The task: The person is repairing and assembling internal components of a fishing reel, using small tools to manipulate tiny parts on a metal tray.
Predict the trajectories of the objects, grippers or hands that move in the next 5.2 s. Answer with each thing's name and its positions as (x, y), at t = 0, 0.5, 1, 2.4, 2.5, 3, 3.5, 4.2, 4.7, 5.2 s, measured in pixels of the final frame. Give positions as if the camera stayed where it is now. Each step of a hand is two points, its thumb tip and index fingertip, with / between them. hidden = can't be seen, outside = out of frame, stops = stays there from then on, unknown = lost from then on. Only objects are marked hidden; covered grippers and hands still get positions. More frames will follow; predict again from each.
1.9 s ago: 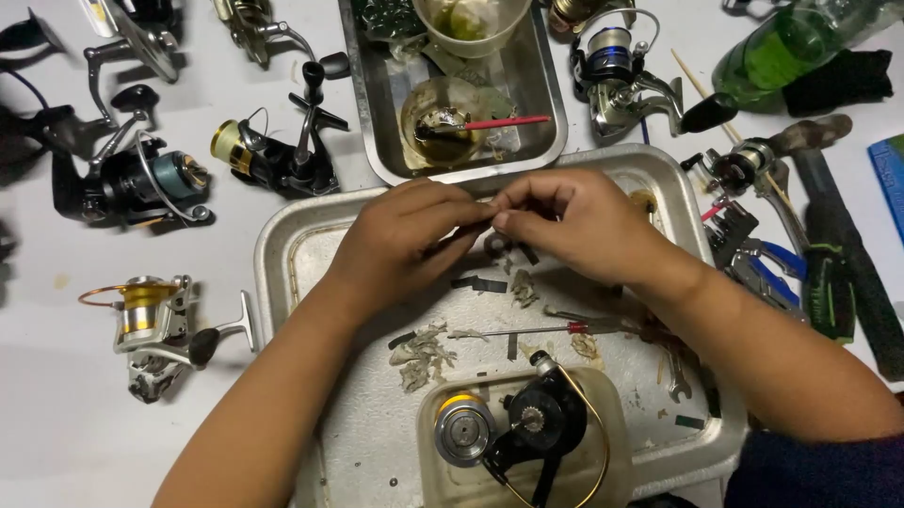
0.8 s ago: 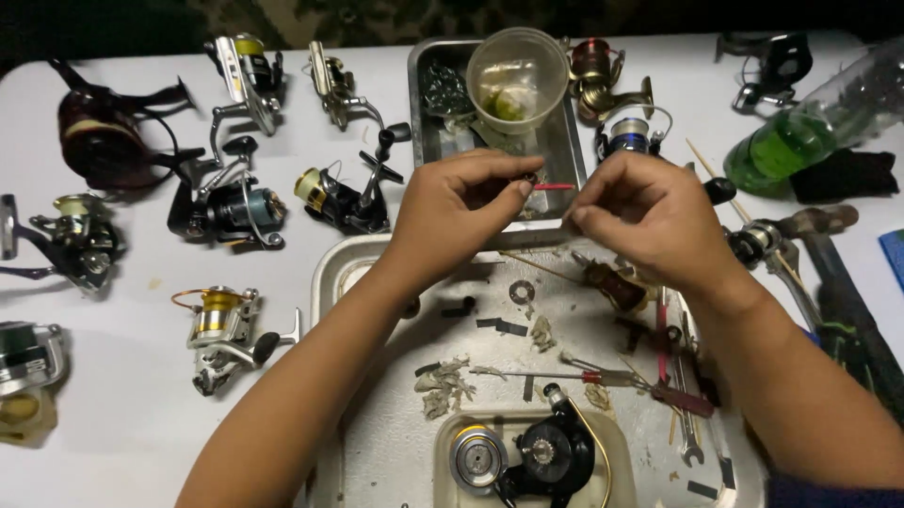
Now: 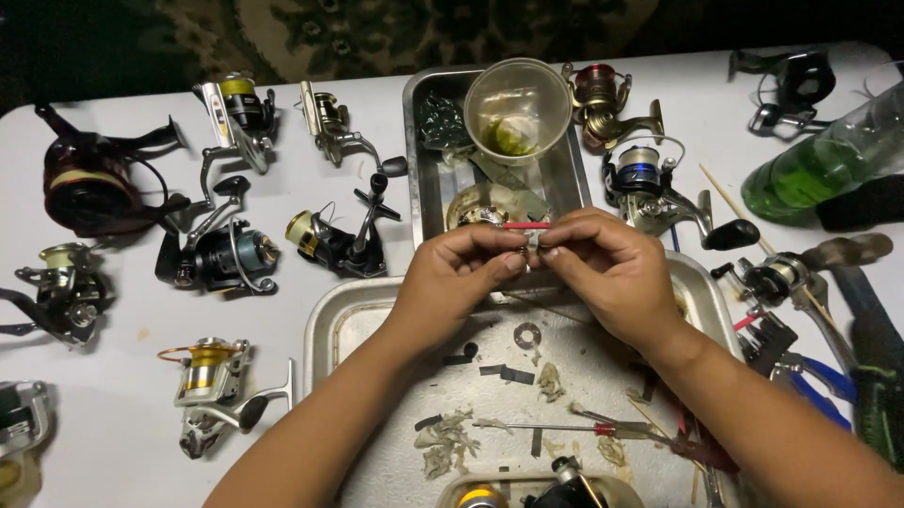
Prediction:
left hand: (527, 260)/(529, 236) (521, 258)/(522, 240) (525, 259)/(526, 240) (525, 260)/(523, 242) (524, 260)/(523, 243) (518, 263)/(522, 250) (520, 265)/(523, 247) (523, 255)/(523, 237) (523, 260)/(524, 242) (526, 258)/(519, 212)

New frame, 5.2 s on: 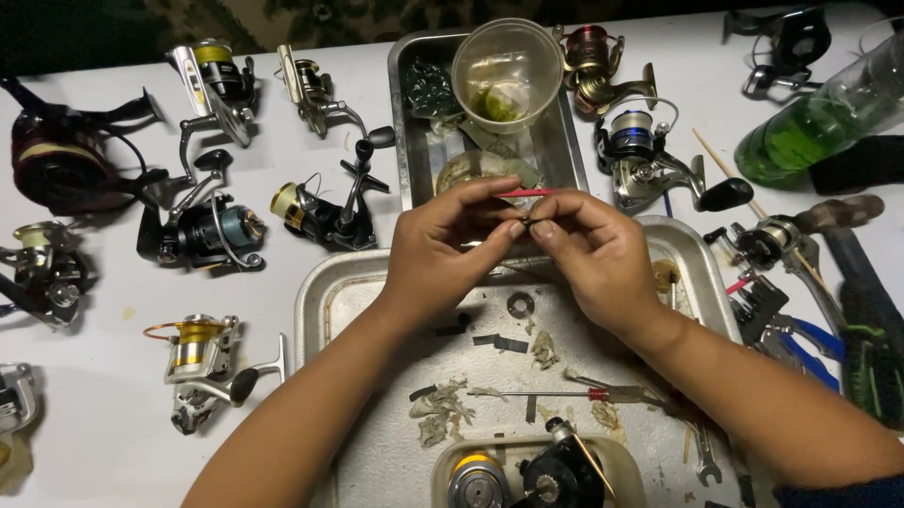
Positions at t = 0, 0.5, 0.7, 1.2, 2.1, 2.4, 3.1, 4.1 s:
left hand: (523, 225)/(516, 178) (519, 239)/(516, 189) (519, 239)/(515, 182) (519, 237)/(512, 177) (519, 238)/(506, 173) (522, 241)/(509, 178) (520, 235)/(506, 186) (522, 229)/(500, 167)
right hand: (535, 225)/(533, 221) (539, 232)/(541, 228) (546, 237)/(550, 236) (547, 233)/(545, 236) (547, 231)/(544, 235) (552, 232)/(549, 236) (551, 229)/(548, 232) (543, 230)/(542, 230)

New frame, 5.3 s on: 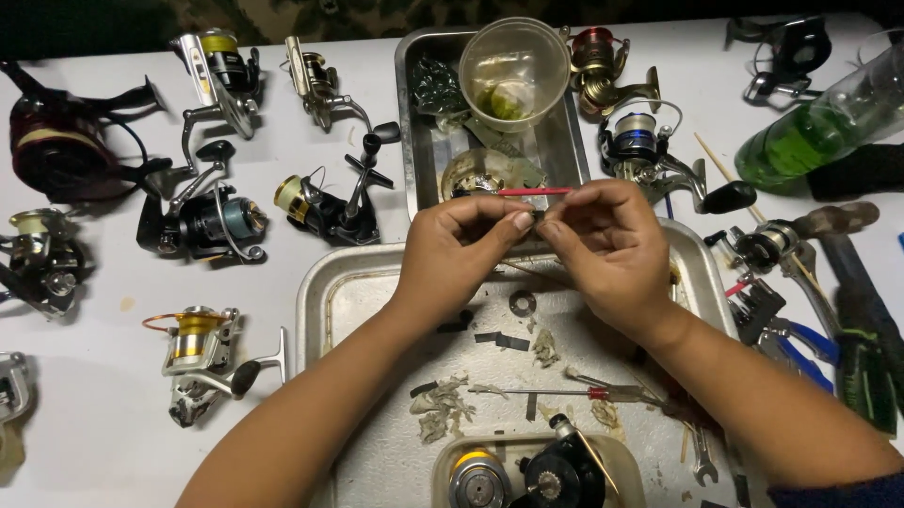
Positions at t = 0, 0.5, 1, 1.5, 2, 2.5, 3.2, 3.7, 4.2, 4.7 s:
left hand: (528, 214)/(532, 206) (527, 224)/(528, 215) (524, 221)/(527, 211) (528, 218)/(529, 202) (526, 218)/(527, 198) (531, 226)/(523, 195) (526, 224)/(509, 183) stops
right hand: (551, 222)/(570, 194) (543, 225)/(536, 216) (537, 228)/(533, 213) (542, 215)/(542, 197) (536, 227)/(529, 218) (548, 215)/(559, 194) (532, 225)/(531, 210) (534, 229)/(532, 208) (533, 232)/(536, 216) (540, 235)/(539, 212)

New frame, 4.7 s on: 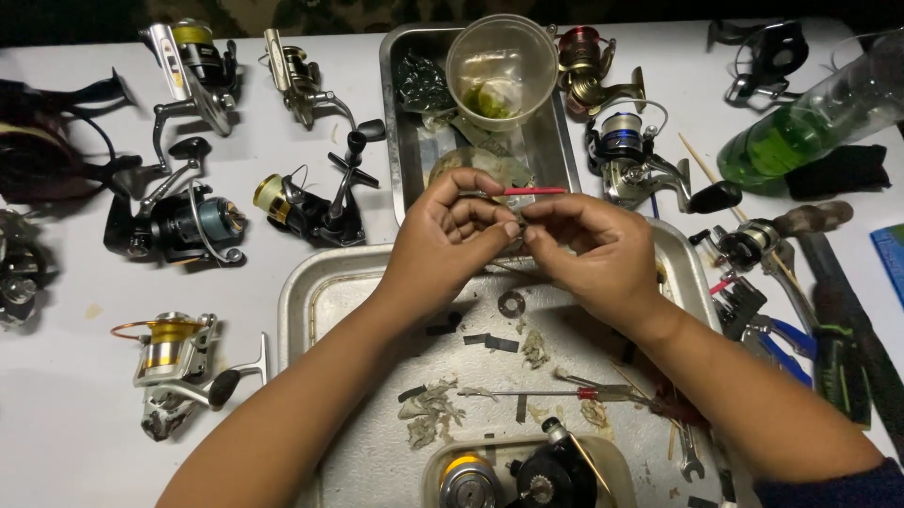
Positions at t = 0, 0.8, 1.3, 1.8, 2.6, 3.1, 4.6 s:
left hand: (513, 230)/(501, 187) (514, 231)/(500, 186) (512, 226)/(488, 177) (512, 226)/(483, 172) (517, 229)/(487, 176) (510, 230)/(483, 172) (508, 230)/(481, 162)
right hand: (530, 235)/(529, 212) (530, 234)/(529, 225) (522, 227)/(525, 216) (525, 226)/(525, 213) (526, 226)/(525, 212) (522, 232)/(515, 219) (519, 232)/(512, 219)

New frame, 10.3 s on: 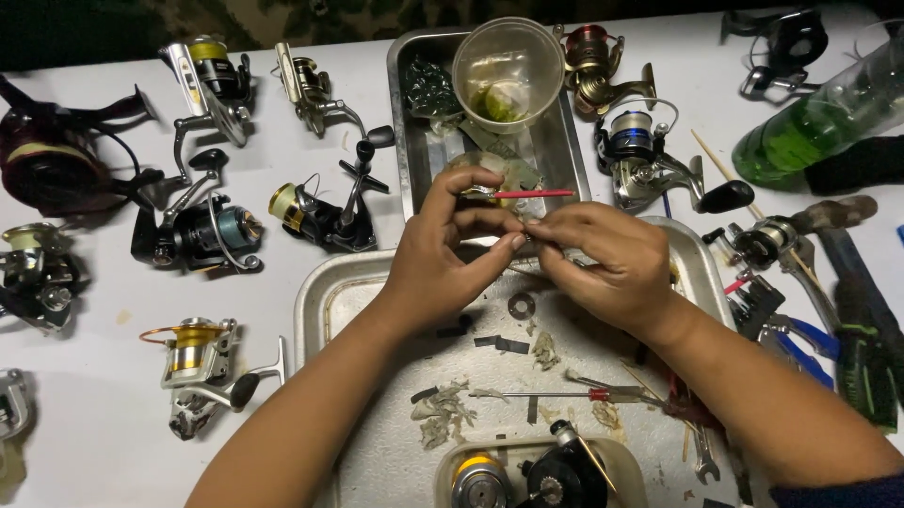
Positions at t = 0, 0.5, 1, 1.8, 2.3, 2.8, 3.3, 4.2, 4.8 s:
small gray sandpaper strip: (530, 224) (537, 224) (553, 227) (539, 223) (533, 224) (532, 223) (541, 220) (541, 226) (547, 219)
left hand: (518, 232)/(498, 170) (521, 237)/(500, 178) (513, 236)/(481, 171) (518, 233)/(485, 161) (523, 238)/(489, 164) (520, 234)/(485, 159) (521, 234)/(488, 159) (527, 242)/(527, 223) (529, 239)/(536, 222)
right hand: (543, 240)/(535, 233) (539, 235)/(547, 200) (558, 231)/(576, 215) (544, 234)/(534, 225) (542, 238)/(536, 231) (543, 238)/(537, 231) (550, 236)/(553, 212) (549, 234)/(552, 205) (547, 230)/(550, 216)

